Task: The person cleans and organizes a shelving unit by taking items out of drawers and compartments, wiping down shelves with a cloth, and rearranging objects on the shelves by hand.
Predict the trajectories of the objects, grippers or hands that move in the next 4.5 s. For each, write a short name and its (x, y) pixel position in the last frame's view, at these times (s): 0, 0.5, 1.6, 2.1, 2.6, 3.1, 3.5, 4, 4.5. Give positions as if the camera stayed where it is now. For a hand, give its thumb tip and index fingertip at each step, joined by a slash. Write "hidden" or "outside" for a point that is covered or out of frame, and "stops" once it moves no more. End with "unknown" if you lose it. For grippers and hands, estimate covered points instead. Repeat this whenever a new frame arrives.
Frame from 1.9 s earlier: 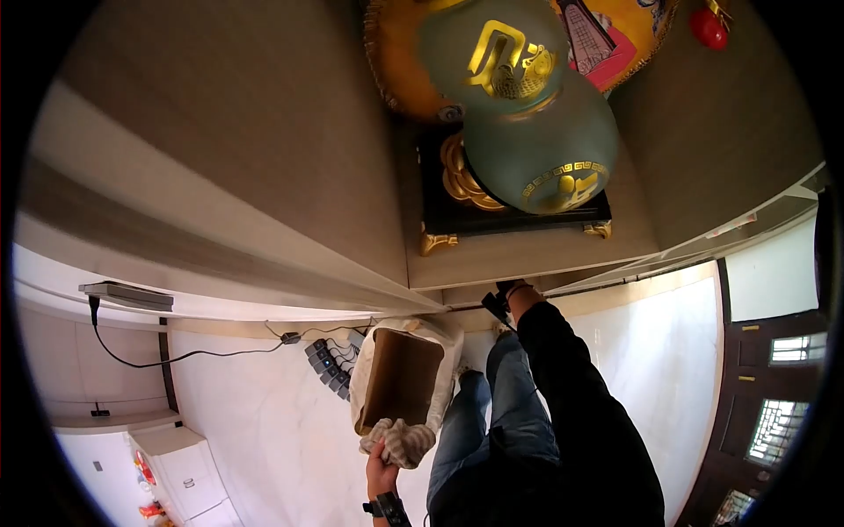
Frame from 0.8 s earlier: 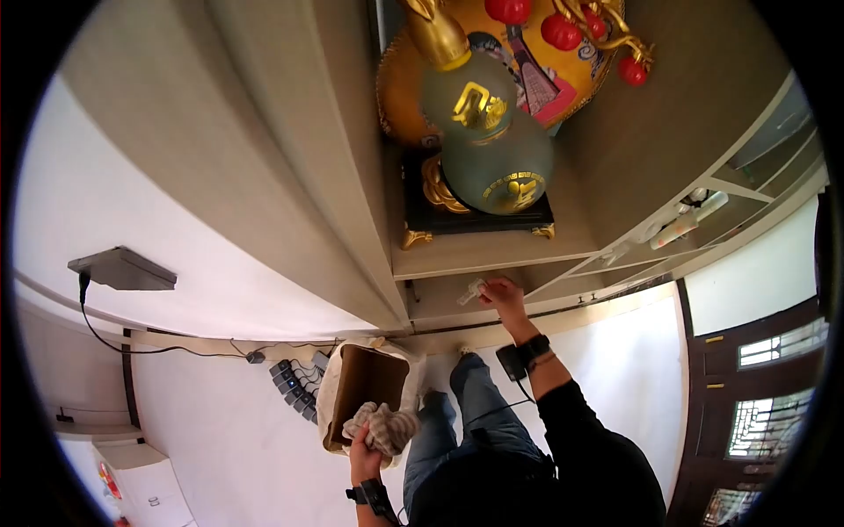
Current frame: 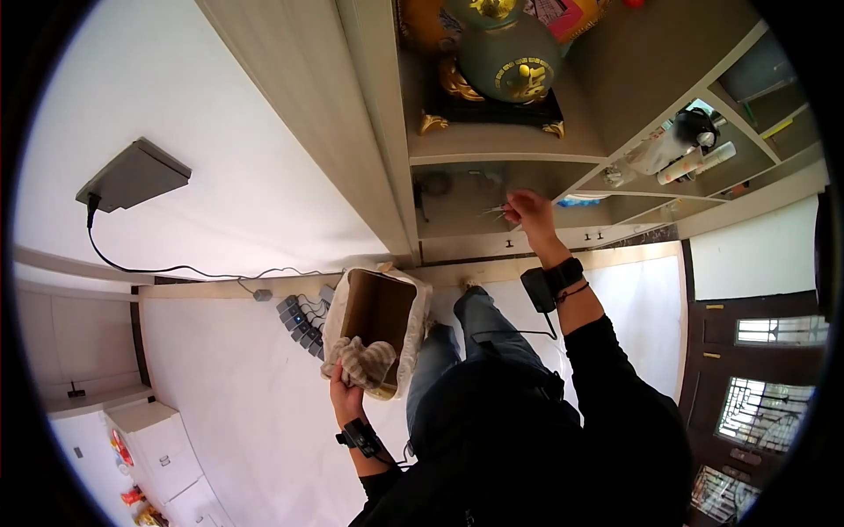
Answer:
striped beige cloth: (361, 362) (365, 357) (389, 322) (384, 341) (385, 362) (372, 370) (374, 367) (376, 364) (378, 361)
small clear plastic wrapper: (494, 211) (486, 177) hidden hidden hidden hidden hidden hidden hidden
left hand: (339, 359)/(345, 348) (345, 357)/(346, 346) (370, 315)/(378, 305) (369, 336)/(374, 326) (368, 360)/(371, 351) (355, 370)/(357, 360) (356, 365)/(359, 356) unknown
right hand: (510, 195)/(507, 196) (495, 191)/(493, 188) (520, 247)/(519, 238) (491, 221)/(489, 222) (473, 197)/(471, 195) (455, 202)/(457, 195) (443, 210)/(445, 203) (438, 215)/(438, 211) (489, 195)/(496, 187)

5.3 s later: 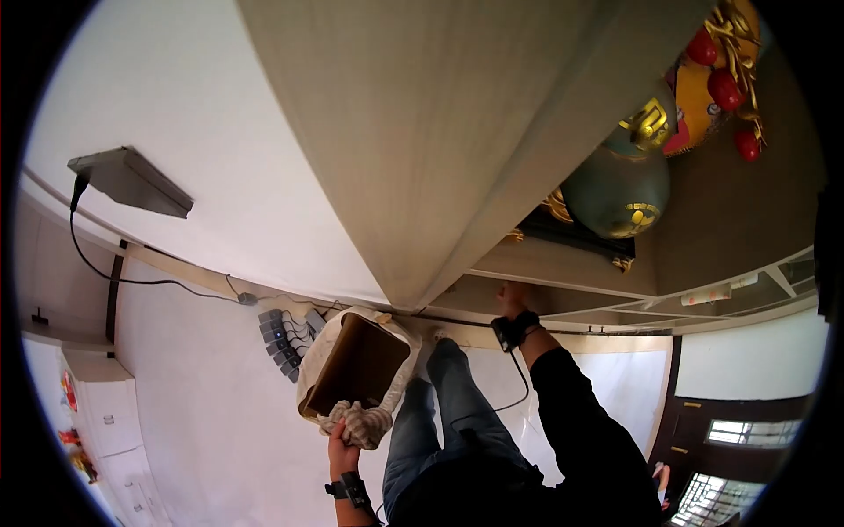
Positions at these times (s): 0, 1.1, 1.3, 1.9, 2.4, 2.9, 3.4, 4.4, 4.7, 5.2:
striped beige cloth: (357, 424) (370, 433) (366, 433) (363, 421) (356, 416) (369, 416) (375, 405) (386, 401) (371, 408) (454, 445)
small white wall plug: hidden hidden hidden hidden hidden (578, 364) (650, 397) (640, 443) (652, 405) (632, 401)
left hand: (342, 420)/(345, 410) (357, 429)/(357, 419) (355, 429)/(356, 418) (348, 414)/(353, 405) (334, 407)/(344, 399) (351, 408)/(361, 397) (350, 393)/(363, 383) (370, 386)/(381, 380) (351, 396)/(362, 388) (445, 447)/(446, 434)
right hand: (503, 281)/(503, 278) (478, 271)/(484, 265) (483, 274)/(488, 268) (498, 275)/(506, 266) (506, 283)/(505, 279) (578, 374)/(579, 348) (641, 411)/(653, 386) (638, 447)/(642, 436) (648, 411)/(654, 400) (634, 402)/(637, 401)

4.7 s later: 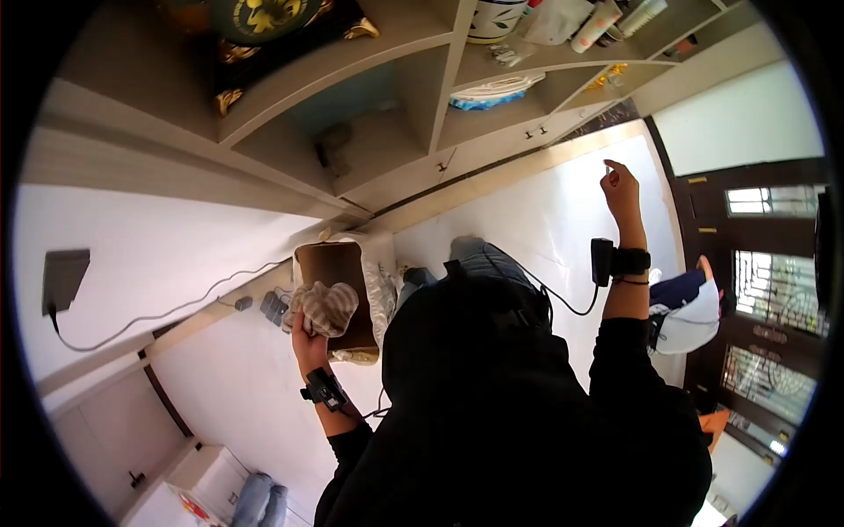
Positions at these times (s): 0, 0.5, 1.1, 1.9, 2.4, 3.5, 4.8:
striped beige cloth: (323, 308) (405, 302) (464, 318) (435, 306) (411, 259) (550, 94) (475, 201)
small white wall plug: (608, 169) (587, 175) (588, 95) (544, 50) (538, 45) (661, 103) (626, 105)
left hand: (299, 307)/(307, 296) (394, 308)/(392, 295) (444, 322)/(443, 310) (412, 308)/(411, 297) (388, 260)/(390, 246) (605, 158)/(479, 76) (458, 227)/(443, 201)
right hand: (606, 177)/(607, 163) (590, 175)/(594, 173) (591, 100)/(585, 90) (546, 51)/(543, 43) (537, 49)/(546, 41) (660, 126)/(668, 92) (630, 114)/(628, 103)

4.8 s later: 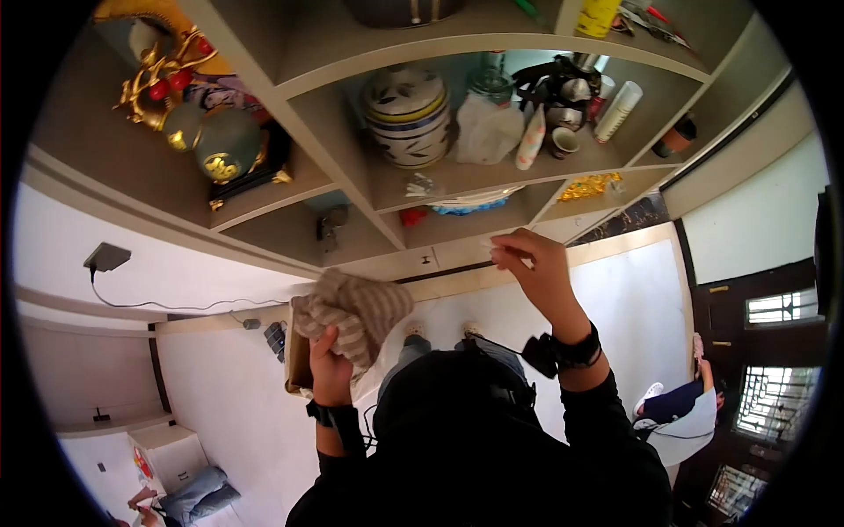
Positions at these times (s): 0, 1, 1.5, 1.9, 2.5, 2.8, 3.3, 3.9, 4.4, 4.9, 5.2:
striped beige cloth: (351, 314) (335, 326) (350, 312) (408, 272) (471, 282) (507, 302) (398, 376) (360, 413) (391, 418) (409, 402) (420, 375)
small white wall plug: (496, 248) (569, 175) (568, 182) (491, 293) (529, 304) (524, 324) (514, 362) (376, 428) hidden hidden hidden
left hand: (324, 329)/(329, 308) (313, 338)/(314, 316) (325, 319)/(331, 297) (391, 275)/(394, 249) (496, 291)/(478, 254) (520, 306)/(504, 270) (390, 374)/(384, 344) (351, 414)/(357, 397) (386, 416)/(384, 411) (401, 400)/(405, 399) (414, 374)/(418, 374)
right hand: (499, 258)/(500, 246) (574, 181)/(573, 179) (570, 183)/(569, 183) (469, 277)/(470, 266) (511, 301)/(510, 296) (548, 310)/(542, 309) (519, 371)/(519, 359) (385, 433)/(385, 425) (437, 408)/(444, 398) (510, 429)/(514, 428) (462, 327)/(464, 327)

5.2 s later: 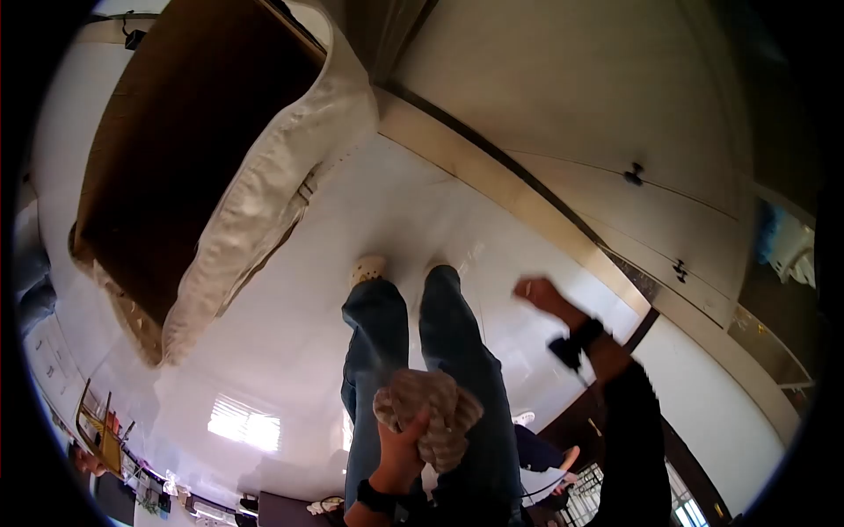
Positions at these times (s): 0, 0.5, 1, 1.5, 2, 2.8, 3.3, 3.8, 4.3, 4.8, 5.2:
striped beige cloth: (429, 414) (404, 354) (391, 348) outside hidden hidden hidden hidden hidden hidden hidden
thin metal screw: hidden (455, 177) (477, 206) (574, 403) hidden hidden hidden hidden hidden hidden hidden
left hand: (422, 411)/(411, 389) (380, 354)/(397, 353) (396, 345)/(405, 347) outside/(493, 517) unknown
right hand: (513, 301)/(512, 301) (459, 177)/(466, 178) (472, 215)/(478, 220) (569, 416)/(566, 418) unknown

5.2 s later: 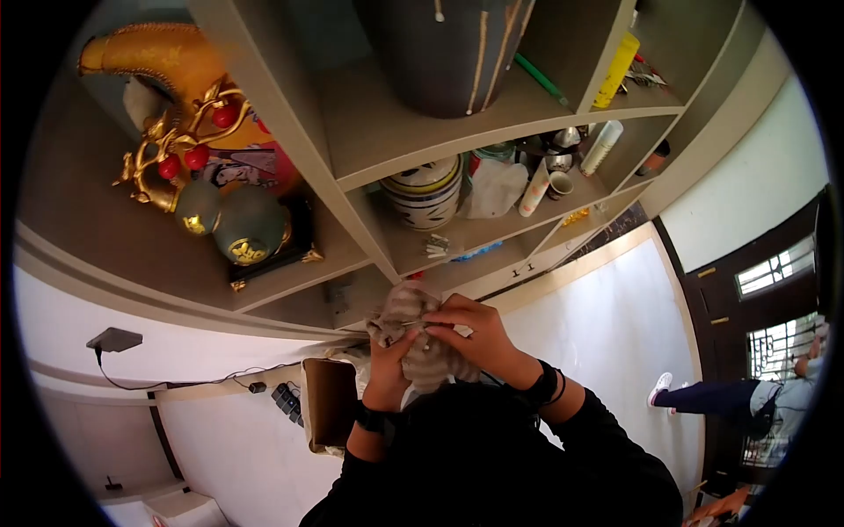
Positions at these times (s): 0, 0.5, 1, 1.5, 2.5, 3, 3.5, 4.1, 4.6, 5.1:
striped beige cloth: (419, 332) (428, 338) (360, 358) (401, 336) (398, 334) (437, 321) (446, 296) (464, 281) (471, 282) (476, 291)
small white wall plug: (463, 329) (498, 291) (525, 260) (490, 240) hidden hidden hidden hidden hidden hidden
thin metal screw: (418, 324) (430, 323) (451, 277) (467, 241) (445, 241) (448, 243) (470, 237) stops
clear bag of screws and wall plugs: (437, 245) (437, 245) (437, 245) (437, 245) (437, 245) (437, 245) (437, 245) (437, 245) (459, 245) (462, 250)
left hand: (414, 330)/(407, 306) (423, 331)/(415, 305) (349, 354)/(351, 336) (383, 333)/(374, 321) (387, 329)/(382, 317) (434, 307)/(417, 293) (437, 286)/(433, 280) (446, 255)/(441, 256) (457, 259)/(454, 255) (463, 265)/(465, 262)
right hand: (435, 332)/(431, 316) (451, 325)/(453, 316) (508, 257)/(506, 245) (475, 241)/(475, 230) (455, 241)/(464, 233) (460, 248)/(461, 240) (484, 238)/(484, 233) stops

